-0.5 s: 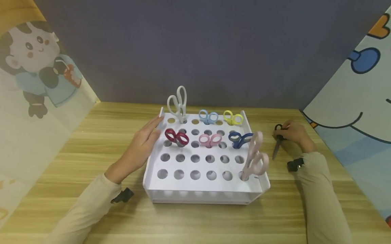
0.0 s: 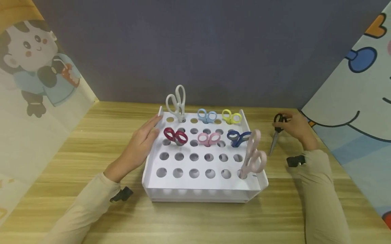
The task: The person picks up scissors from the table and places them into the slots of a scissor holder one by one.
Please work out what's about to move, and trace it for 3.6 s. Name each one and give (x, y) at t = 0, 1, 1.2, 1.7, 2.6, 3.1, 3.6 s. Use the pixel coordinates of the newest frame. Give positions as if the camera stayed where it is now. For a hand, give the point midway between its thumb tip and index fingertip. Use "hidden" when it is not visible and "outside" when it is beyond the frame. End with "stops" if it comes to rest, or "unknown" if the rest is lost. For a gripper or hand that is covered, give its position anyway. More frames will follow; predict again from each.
black-handled scissors: (278, 130) (276, 114) (276, 112) (273, 106) (246, 101) (182, 154) hidden
right hand: (279, 118) (282, 102) (282, 99) (281, 92) (256, 88) (181, 145) unknown

